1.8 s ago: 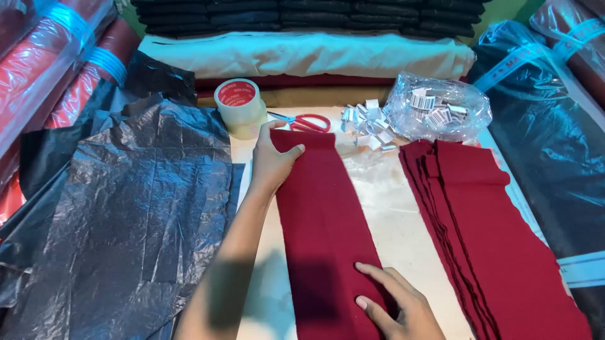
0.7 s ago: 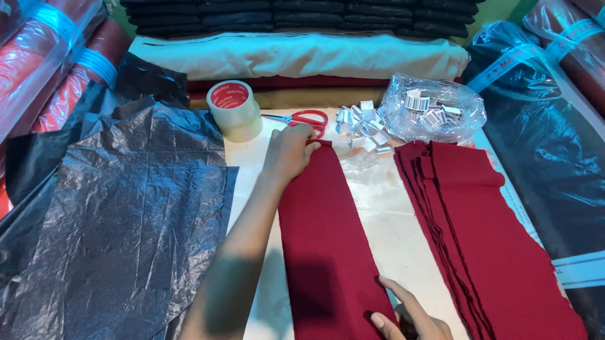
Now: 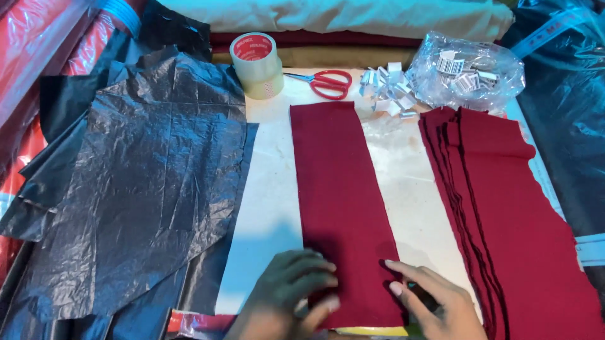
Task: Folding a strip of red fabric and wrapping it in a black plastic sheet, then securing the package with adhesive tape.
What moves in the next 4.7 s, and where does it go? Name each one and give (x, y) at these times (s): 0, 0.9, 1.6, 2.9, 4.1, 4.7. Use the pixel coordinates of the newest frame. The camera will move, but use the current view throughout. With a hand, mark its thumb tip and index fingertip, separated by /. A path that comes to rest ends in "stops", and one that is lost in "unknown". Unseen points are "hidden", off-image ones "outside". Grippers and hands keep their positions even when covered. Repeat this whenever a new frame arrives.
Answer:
red fabric strip: (342, 210) (339, 210) (336, 217) (332, 185) (333, 179) (333, 187)
left hand: (338, 296)/(333, 285) (327, 320)/(323, 317) (332, 316)/(322, 320) (346, 124)/(342, 102) (328, 102)/(327, 87) (346, 137)/(349, 118)
right hand: (395, 289)/(386, 264) (401, 291)/(390, 292) (382, 302)/(375, 290) (311, 227)/(316, 182) (317, 229)/(319, 182) (320, 241)/(321, 189)

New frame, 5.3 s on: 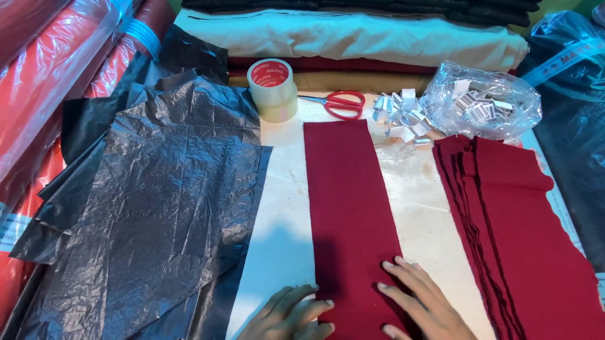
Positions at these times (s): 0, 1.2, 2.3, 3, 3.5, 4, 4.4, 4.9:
red fabric strip: (352, 222) (352, 218) (349, 207) stops
left hand: outside/(333, 320) (342, 339)/(341, 295) (328, 264)/(322, 238) (355, 290)/(361, 265) (360, 300)/(353, 250) (353, 281)/(356, 252) (325, 271)/(340, 252) (332, 253)/(326, 228)
right hand: (382, 324)/(380, 284) (403, 311)/(402, 308) (391, 272)/(385, 253) (389, 270)/(388, 250) (354, 305)/(363, 249) (376, 291)/(368, 250) (394, 272)/(375, 252) (389, 266)/(402, 219)

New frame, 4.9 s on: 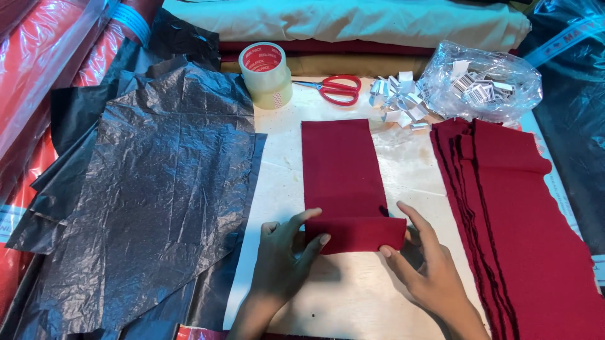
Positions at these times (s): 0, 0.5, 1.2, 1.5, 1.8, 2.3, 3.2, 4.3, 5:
red fabric strip: (346, 191) (346, 188) (345, 181) (343, 184) (343, 185) (342, 183) (345, 193) (341, 179) (339, 178)
left hand: (327, 238)/(321, 214) (319, 235)/(309, 205) (325, 241)/(336, 222) (345, 255)/(349, 217) (343, 252)/(342, 209) (346, 241)/(344, 214) (321, 248)/(335, 220) (311, 215)/(298, 188) (348, 243)/(336, 193)
right hand: (383, 250)/(397, 204) (385, 245)/(398, 204) (384, 251)/(377, 216) (352, 259)/(354, 212) (353, 258)/(364, 205) (364, 243)/(348, 215) (376, 245)/(369, 222) (380, 220)/(387, 192) (348, 225)/(352, 183)

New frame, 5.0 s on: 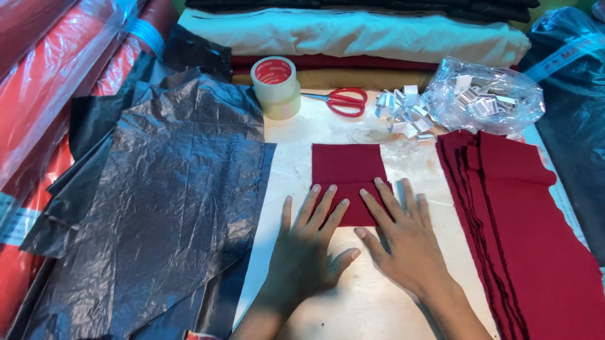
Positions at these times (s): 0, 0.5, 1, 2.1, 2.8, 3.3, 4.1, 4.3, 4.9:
red fabric strip: (350, 185) (351, 184) (352, 184) (350, 182) (351, 186) (355, 198) (349, 193) (349, 194) (354, 218)
left hand: (359, 250)/(346, 200) (367, 240)/(349, 192) (357, 230)/(354, 189) (348, 228)/(351, 192) (332, 228)/(350, 200) (335, 210)/(325, 187) (331, 204)/(317, 174) (342, 210)/(327, 173) (331, 207)/(336, 184)
right hand: (359, 231)/(362, 190) (361, 237)/(377, 185) (357, 231)/(360, 187) (374, 226)/(359, 196) (377, 229)/(359, 201) (382, 215)/(388, 192) (375, 204)/(383, 171) (367, 210)/(367, 175) (383, 227)/(383, 211)

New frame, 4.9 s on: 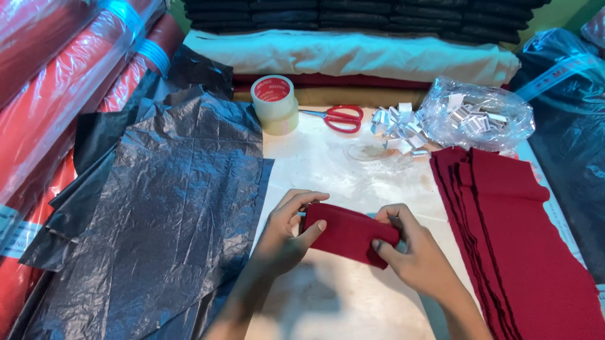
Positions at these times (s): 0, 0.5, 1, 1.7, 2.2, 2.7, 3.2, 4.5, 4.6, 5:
red fabric strip: (348, 233) (416, 197) (432, 194) (423, 196) (424, 196) (424, 196) (424, 196) (442, 204) (441, 203) (447, 206)
black plastic sheet: (175, 200) (175, 200) (175, 200) (175, 200) (230, 223) (304, 241) (306, 226) (303, 223) (302, 222) (303, 229)
left hand: (325, 222)/(330, 199) (364, 212)/(363, 189) (431, 193)/(434, 163) (341, 226)/(341, 198) (311, 299)/(302, 266) (336, 295)/(346, 269) (326, 228)/(329, 199) (364, 268)/(359, 274) (371, 267)/(370, 264) (373, 283)/(372, 284)
right hand: (378, 242)/(377, 226) (436, 216)/(427, 200) (436, 218)/(439, 195) (411, 237)/(421, 212) (383, 251)/(380, 230) (376, 268)/(365, 250) (362, 291)/(363, 300) (466, 229)/(455, 194) (471, 236)/(442, 212) (450, 225)/(476, 201)

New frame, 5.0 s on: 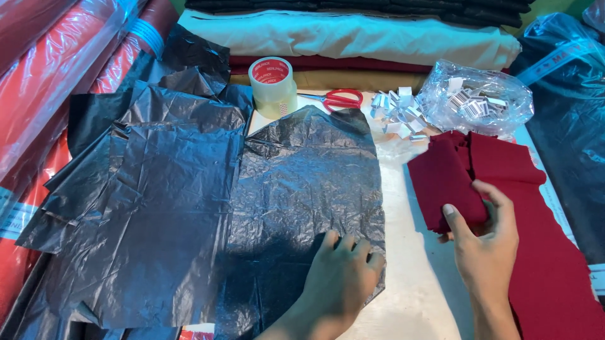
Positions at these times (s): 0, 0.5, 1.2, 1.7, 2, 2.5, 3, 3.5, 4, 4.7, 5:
red fabric strip: (446, 189) (311, 217) (311, 216) (311, 216) (311, 216) hidden hidden hidden hidden hidden hidden
black plastic sheet: (302, 212) (307, 206) (304, 199) (308, 198) (315, 193) (317, 189) (315, 192) (314, 193) (316, 188) (315, 192) (316, 194)
left hand: (371, 265)/(370, 266) (368, 324)/(360, 301) (339, 302)/(345, 271) (241, 320)/(269, 237) (264, 243)/(258, 252) (251, 211)/(238, 232) (253, 212)/(246, 226) (263, 210)/(245, 190) (305, 236)/(315, 202) (324, 253)/(298, 207) (318, 256)/(301, 210)
right hand: (448, 208)/(475, 184) (341, 237)/(324, 222) (361, 274)/(338, 255) (378, 226)/(374, 231) (391, 206)/(399, 227) (382, 211)/(378, 210) (379, 210)/(384, 214) (380, 209)/(390, 192) (326, 229)/(322, 198) (340, 239)/(328, 195) (338, 240)/(330, 198)

